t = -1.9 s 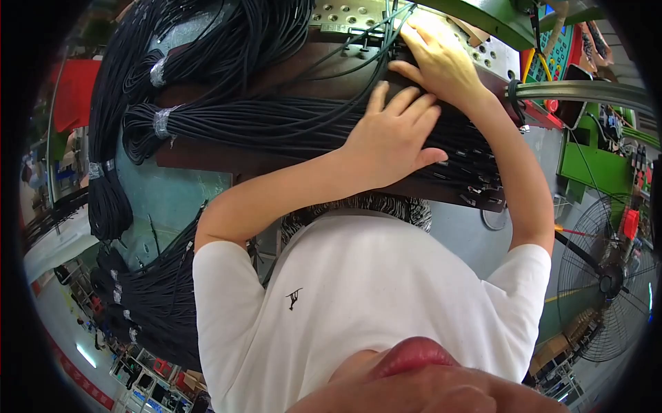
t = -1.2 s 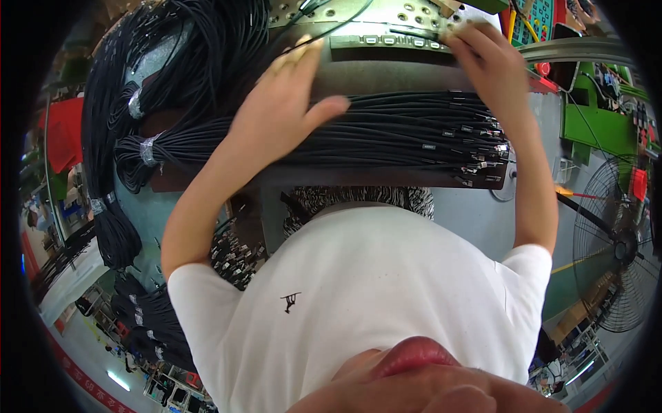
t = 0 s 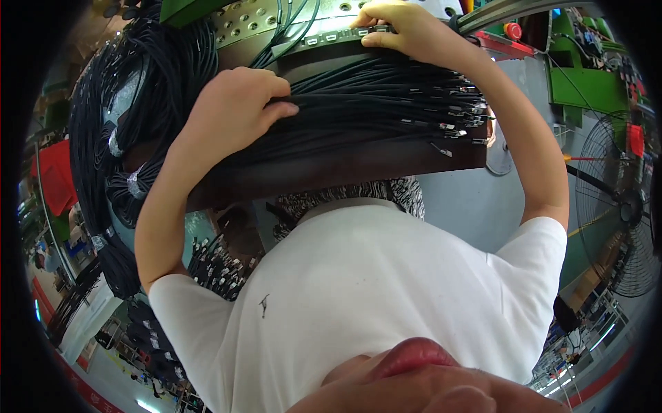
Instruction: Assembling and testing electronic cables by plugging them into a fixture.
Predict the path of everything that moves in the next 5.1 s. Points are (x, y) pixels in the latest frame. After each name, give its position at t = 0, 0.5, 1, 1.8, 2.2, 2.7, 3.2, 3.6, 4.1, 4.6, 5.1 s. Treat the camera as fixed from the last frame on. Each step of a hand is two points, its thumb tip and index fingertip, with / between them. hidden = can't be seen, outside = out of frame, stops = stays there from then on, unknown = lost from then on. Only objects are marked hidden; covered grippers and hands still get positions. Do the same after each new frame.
slotted metal fixture bar: (336, 36) (333, 36) (325, 73) (325, 73) (325, 73) (325, 73) (325, 73) (325, 73) (325, 73) (325, 73) (343, 74)
small bunch of black cables: (277, 41) (277, 41) (277, 41) (277, 41) (277, 41) (277, 41) (277, 41) (277, 41) (277, 41) (277, 41) (292, 40)
small bunch of black cables: (290, 101) (446, 123) (358, 105) (328, 107) (306, 136) (327, 134) (329, 144) (351, 141) (365, 138) (368, 158) (377, 130)
left hand: (288, 114)/(273, 101) (455, 127)/(432, 139) (358, 117)/(359, 130) (309, 113)/(333, 108) (273, 123)/(307, 123) (291, 119)/(327, 127) (273, 117)/(316, 129) (319, 114)/(355, 139) (323, 95)/(363, 122) (377, 105)/(393, 149) (259, 13)/(274, 18)
right hand: (366, 39)/(359, 25) (368, 43)/(364, 29) (366, 55)/(346, 48) (354, 62)/(349, 44) (327, 68)/(320, 62) (328, 79)/(320, 72) (348, 69)/(341, 61) (335, 52)/(322, 40) (371, 63)/(359, 56) (367, 87)/(349, 73) (392, 65)/(385, 58)

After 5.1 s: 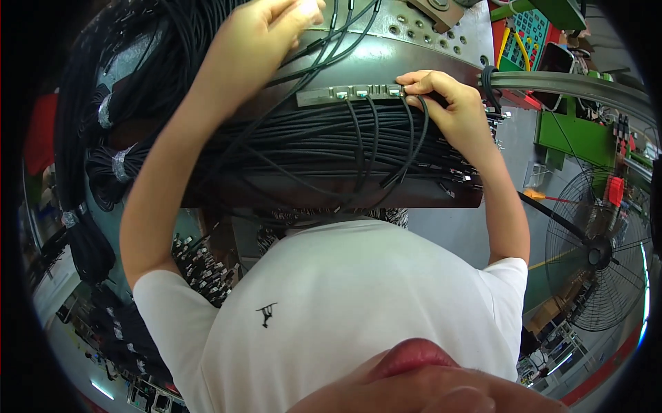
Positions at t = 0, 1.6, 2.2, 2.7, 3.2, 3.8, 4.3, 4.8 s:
slotted metal fixture bar: (364, 93) hidden hidden hidden hidden outside outside hidden
small bunch of black cables: (385, 155) (368, 95) (331, 40) (344, 47) stops
left hand: (307, 9)/(316, 17) (370, 71)/(382, 105) outside outside outside outside (236, 204)/(234, 196) (237, 197)/(237, 187)
right hand: (418, 97)/(414, 89) (384, 14)/(374, 1) outside outside outside outside (433, 196)/(439, 183) (435, 186)/(438, 175)

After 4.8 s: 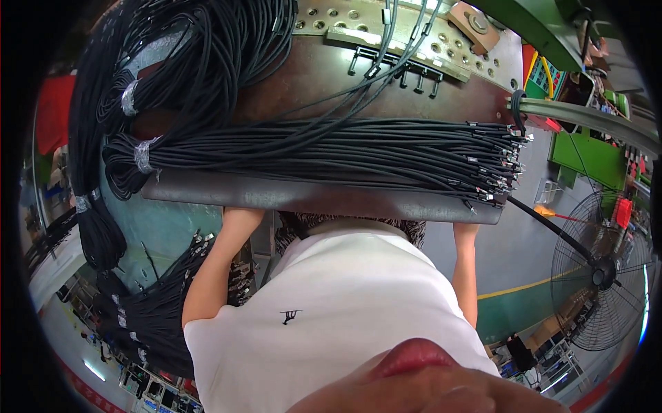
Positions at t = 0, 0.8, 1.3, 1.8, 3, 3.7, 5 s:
slotted metal fixture bar: (398, 50) (398, 50) (398, 50) (362, 36) (408, 110) stops
black plastic molding runner: (395, 69) (423, 85) (543, 153) hidden hidden hidden hidden
small bunch of black cables: (391, 60) (359, 82) stops
small bunch of black cables: hidden hidden (284, 112) (485, 190) (409, 153) (392, 161) (380, 170)
left hand: (260, 194)/(260, 184) (314, 149)/(302, 99) (307, 121)/(285, 112) (500, 196)/(488, 208) (406, 168)/(417, 176) (390, 143)/(409, 155) (386, 161)/(400, 185)
right hand: (455, 199)/(458, 189) (437, 91)/(458, 57) (556, 150)/(563, 140) (406, 47)/(402, 29) (443, 118)/(411, 117) (432, 123)/(430, 110) (399, 112)/(403, 103)

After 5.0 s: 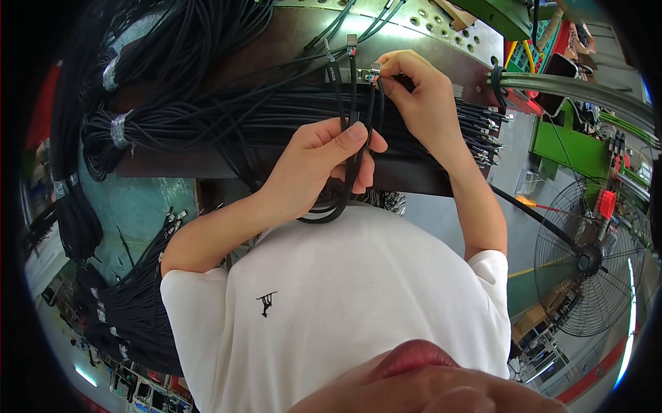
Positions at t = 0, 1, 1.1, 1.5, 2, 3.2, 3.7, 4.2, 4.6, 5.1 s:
slotted metal fixture bar: (381, 76) (381, 76) (381, 76) (381, 76) (381, 76) (396, 79) stops
small bunch of black cables: (336, 41) (336, 41) (336, 41) (336, 41) (336, 41) (370, 23) (389, 17) (373, 12) hidden hidden
small bunch of black cables: (357, 139) (365, 141) (364, 140) (385, 136) (395, 146) (413, 145) (403, 145) (403, 145) (403, 145) (381, 69)
left hand: (362, 123)/(378, 151) (371, 134)/(383, 148) (371, 135)/(380, 148) (396, 145)/(397, 159) (403, 142)/(420, 165) (346, 32)/(352, 22) outside/(415, 1) (380, 2)/(382, 30) (76, 56)/(84, 68) (393, 10)/(433, 54)
right hand: (377, 81)/(381, 73) (398, 83)/(399, 76) (398, 83)/(399, 76) (409, 71)/(407, 60) (424, 88)/(422, 79) (442, 92)/(442, 86) outside outside (417, 34)/(422, 12) outside

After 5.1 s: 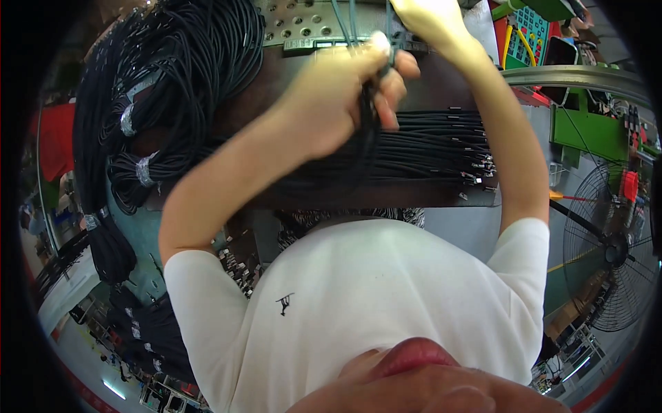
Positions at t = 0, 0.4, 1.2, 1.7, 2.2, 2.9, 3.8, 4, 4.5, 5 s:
slotted metal fixture bar: (350, 43) (350, 43) (350, 43) (350, 43) (350, 43) (350, 43) (367, 49) (377, 52) (367, 57) (385, 63)
black plastic molding runner: (357, 49) (357, 49) (357, 49) (357, 49) (357, 49) (357, 49) (372, 56) (406, 65) (484, 97) (539, 133)
small bunch of black cables: (370, 93) (359, 38) (374, 62) (377, 60) (378, 59) (378, 59) (344, 82) (368, 83) stops
left hand: (366, 38)/(412, 72) outside outside outside (260, 210)/(260, 205) (260, 195)/(260, 188) (345, 101)/(321, 55) (331, 54)/(324, 35) (337, 61)/(327, 50) (308, 142)/(307, 112)
right hand: outside outside outside outside (450, 201)/(459, 184) (448, 187)/(448, 178) (399, 74)/(420, 49) (413, 47)/(429, 47) (399, 51)/(406, 38) (537, 143)/(544, 141)

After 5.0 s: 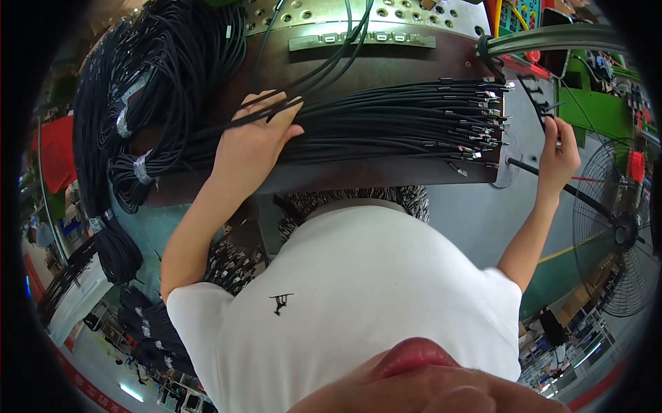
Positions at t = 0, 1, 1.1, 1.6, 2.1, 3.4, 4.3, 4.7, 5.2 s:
slotted metal fixture bar: (362, 39) (362, 39) (362, 39) (374, 67) (376, 86) (392, 84) (392, 84) (392, 84) (399, 82)
small bunch of black cables: hidden (451, 133) (410, 124) (359, 127) (352, 140) (373, 140) (390, 154) (410, 154) (417, 154)
left hand: (296, 129)/(292, 98) (446, 151)/(444, 157) (415, 145)/(419, 155) (367, 127)/(386, 142) (349, 122)/(376, 139) (362, 117)/(386, 138) (383, 177)/(402, 193) (412, 154)/(433, 175) (373, 118)/(379, 106)
right hand: (538, 113)/(545, 112) (498, 92)/(458, 86) (431, 84)/(391, 80) (396, 67)/(392, 49) (374, 81)/(372, 76) (394, 84)/(386, 72) (422, 85)/(419, 75) (429, 86)/(425, 74) (441, 86)/(439, 78)

